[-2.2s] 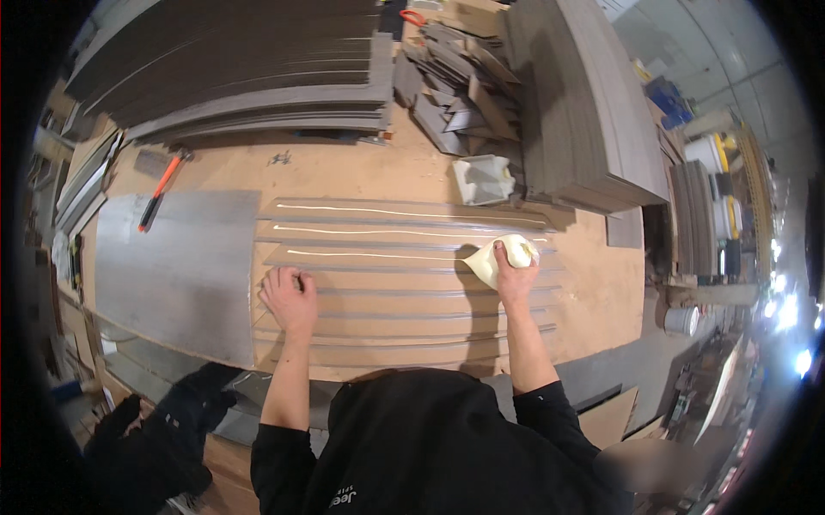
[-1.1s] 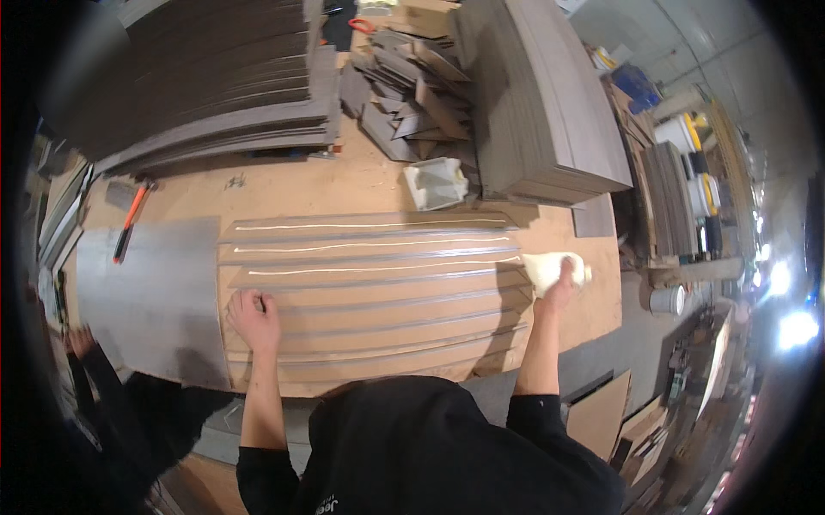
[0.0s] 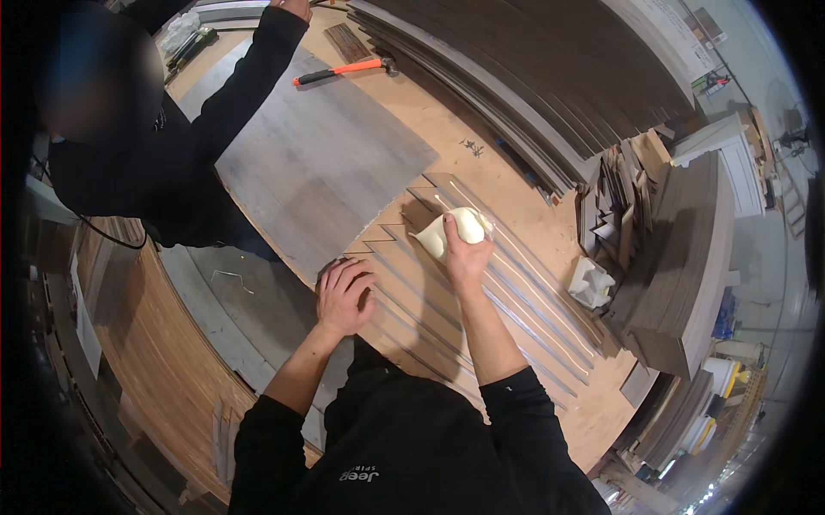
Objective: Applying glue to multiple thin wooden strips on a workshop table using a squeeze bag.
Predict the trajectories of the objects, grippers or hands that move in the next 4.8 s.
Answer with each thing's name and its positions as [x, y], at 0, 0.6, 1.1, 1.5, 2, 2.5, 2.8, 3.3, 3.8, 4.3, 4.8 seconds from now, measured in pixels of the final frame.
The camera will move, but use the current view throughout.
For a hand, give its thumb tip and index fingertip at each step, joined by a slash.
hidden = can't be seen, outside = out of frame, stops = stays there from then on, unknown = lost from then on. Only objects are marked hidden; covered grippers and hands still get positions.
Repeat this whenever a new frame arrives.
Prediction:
white glue squeeze bag: [450, 232] [515, 304] [560, 367] [583, 397] [584, 403] [496, 295] [440, 252] [473, 282] [527, 349] [563, 395] [575, 415]
left hand: [369, 294]/[374, 275] [368, 292]/[372, 274] [359, 287]/[363, 270] [357, 285]/[361, 269] [354, 286]/[357, 268] [366, 291]/[371, 273] [369, 291]/[373, 275] [369, 290]/[374, 274] [366, 288]/[371, 271] [361, 285]/[365, 269] [360, 282]/[362, 265]
right hand: [449, 215]/[454, 216] [517, 289]/[522, 291] [568, 356]/[571, 358] [594, 386]/[597, 391] [600, 397]/[600, 397] [510, 279]/[511, 273] [436, 237]/[439, 236] [468, 267]/[476, 267] [529, 335]/[538, 337] [570, 384]/[579, 388] [585, 405]/[591, 410]

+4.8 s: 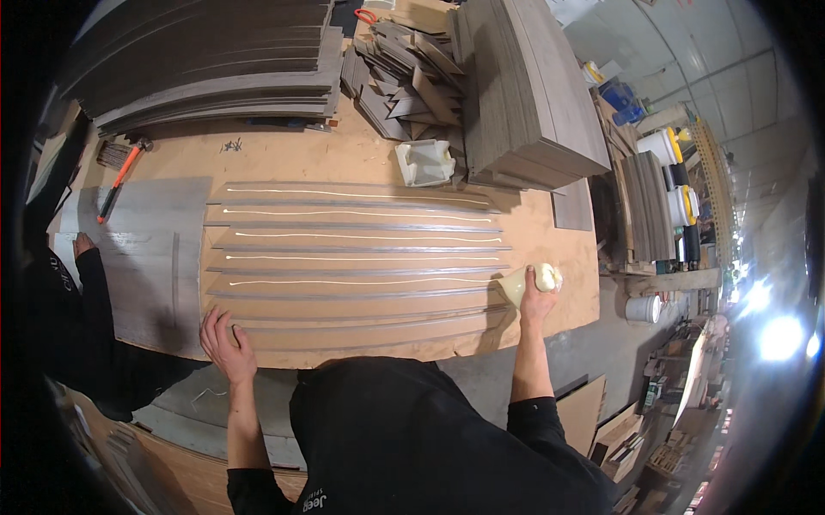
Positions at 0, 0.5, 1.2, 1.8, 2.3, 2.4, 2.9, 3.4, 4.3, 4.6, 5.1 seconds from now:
white glue squeeze bag: [531, 282] [520, 299] [339, 250] [231, 275] [312, 276] [334, 279] [451, 284] [517, 293] [453, 276] [308, 285] [237, 298]
left hand: [235, 327]/[226, 313] [239, 326]/[220, 305] [215, 347]/[216, 354] [216, 350]/[220, 354] [213, 348]/[220, 351] [212, 348]/[219, 351] [210, 338]/[216, 336] [204, 348]/[212, 335] [238, 337]/[225, 333] [212, 347]/[221, 346] [216, 343]/[217, 344]
right hand: [531, 267]/[543, 266] [555, 291]/[532, 268] [338, 229]/[328, 230] [217, 274]/[220, 265] [296, 272]/[303, 262] [320, 276]/[326, 265] [440, 275]/[450, 267] [513, 282]/[528, 274] [475, 247]/[441, 252] [295, 272]/[301, 255] [221, 300]/[227, 289]

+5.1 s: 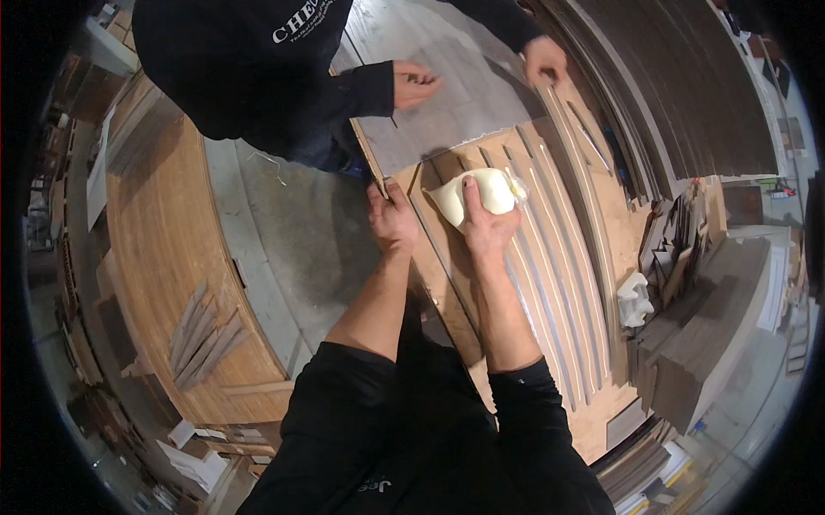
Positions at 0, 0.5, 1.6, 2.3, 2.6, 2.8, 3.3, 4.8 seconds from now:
white glue squeeze bag: [476, 196] [516, 298] [539, 432] [542, 439] [542, 443] [539, 443] [535, 426] [567, 397]
left hand: [390, 178]/[379, 177] [389, 175]/[374, 177] [373, 154]/[359, 164] [365, 152]/[352, 166] [371, 153]/[360, 164] [371, 151]/[363, 163] [351, 162]/[336, 164] [548, 414]/[558, 378]
right hand: [468, 179]/[476, 179] [514, 283]/[521, 280] [547, 423]/[552, 427] [548, 429]/[552, 432] [550, 433]/[554, 437] [545, 432]/[555, 436] [561, 425]/[557, 409] [588, 403]/[590, 383]

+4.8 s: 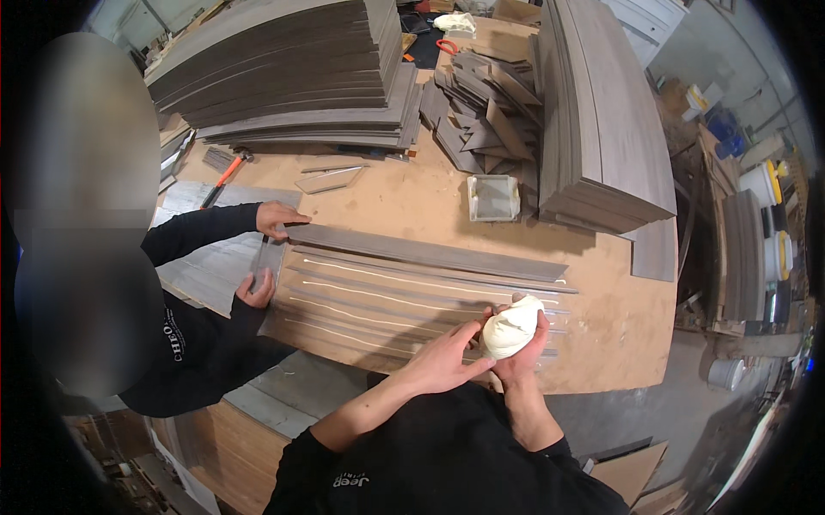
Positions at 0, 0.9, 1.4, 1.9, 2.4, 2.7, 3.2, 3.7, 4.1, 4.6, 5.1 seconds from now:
white glue squeeze bag: [511, 327] [565, 328] [566, 334] [554, 326] [507, 297] [433, 250] [368, 225] [366, 229] [385, 234] [489, 300] [520, 317]
left hand: [491, 362]/[478, 326] [423, 285]/[428, 261] [409, 268]/[424, 248] [456, 301]/[465, 279] [379, 319]/[380, 310] [301, 339]/[280, 335] [305, 336]/[287, 335] [305, 336]/[289, 334] [304, 335]/[288, 333] [299, 336]/[279, 334] [436, 228]/[438, 202]
right hand: [542, 309]/[517, 298] [593, 313]/[586, 294] [590, 321]/[588, 300] [589, 311]/[571, 288] [534, 269]/[504, 267] [436, 225]/[431, 227] [355, 211]/[365, 209] [349, 228]/[363, 217] [369, 234]/[385, 223] [504, 268]/[480, 268] [545, 296]/[523, 289]

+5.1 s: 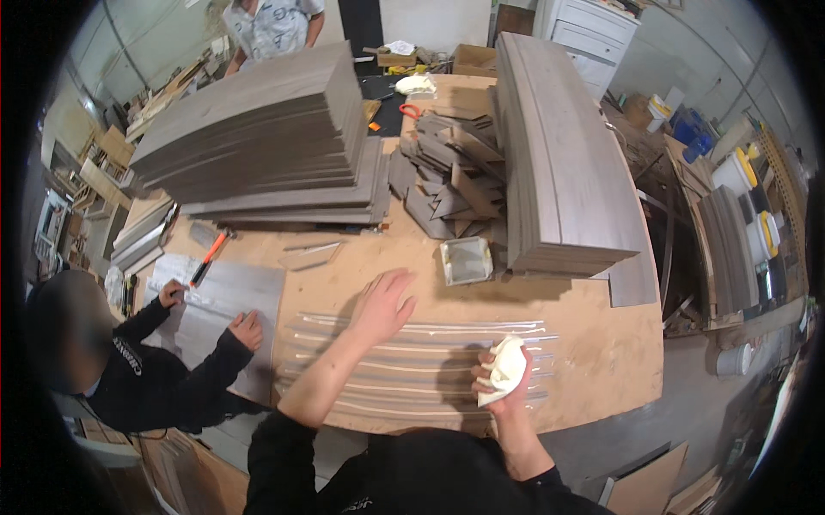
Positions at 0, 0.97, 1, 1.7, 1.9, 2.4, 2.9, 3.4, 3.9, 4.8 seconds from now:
white glue squeeze bag: [503, 368] [512, 376] [512, 376] [498, 369] [497, 368] [499, 366] [503, 369] [497, 367] [495, 365] [379, 272]
short mitered wooden strip: hidden [455, 208] [448, 215] [377, 284] [377, 284] [377, 284] [382, 279] [374, 287] [374, 290] hidden
short mitered wooden strip: hidden hidden hidden [358, 252] [349, 250] [332, 255] [332, 255] [348, 264] stops
left hand: [411, 298]/[411, 274] [432, 224]/[434, 211] [427, 235]/[429, 223] [369, 270]/[358, 255] [361, 260]/[351, 249] [330, 269]/[332, 251] [376, 286]/[368, 273] [347, 285]/[350, 274] [371, 291]/[373, 267] [285, 414]/[270, 412]
right hand: [526, 345]/[502, 343] [533, 358]/[511, 349] [534, 360]/[512, 351] [519, 346]/[492, 343] [519, 346]/[492, 342] [520, 344]/[494, 341] [527, 342]/[501, 336] [520, 341]/[490, 335] [518, 340]/[491, 336] [368, 259]/[381, 250]

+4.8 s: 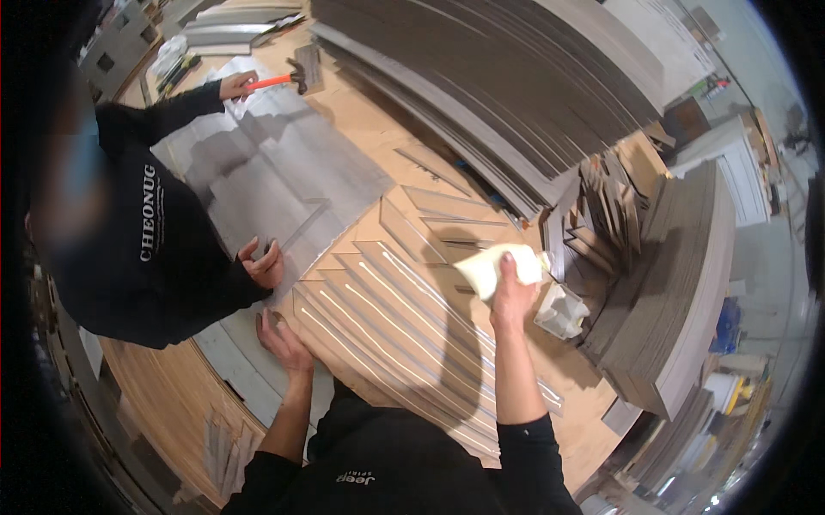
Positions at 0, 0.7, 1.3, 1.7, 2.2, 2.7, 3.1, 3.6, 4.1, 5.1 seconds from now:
white glue squeeze bag: [500, 269] [434, 206] [474, 255] [446, 214] [486, 222] [490, 231] [530, 242] [544, 253] [459, 199] [518, 219]
right hand: [505, 254]/[514, 249] [422, 189]/[430, 190] [465, 240]/[474, 239] [435, 200]/[446, 197] [484, 205]/[493, 203] [488, 213]/[496, 214] [529, 224]/[535, 225] [549, 236]/[553, 239] [453, 182]/[462, 184] [523, 200]/[530, 201]

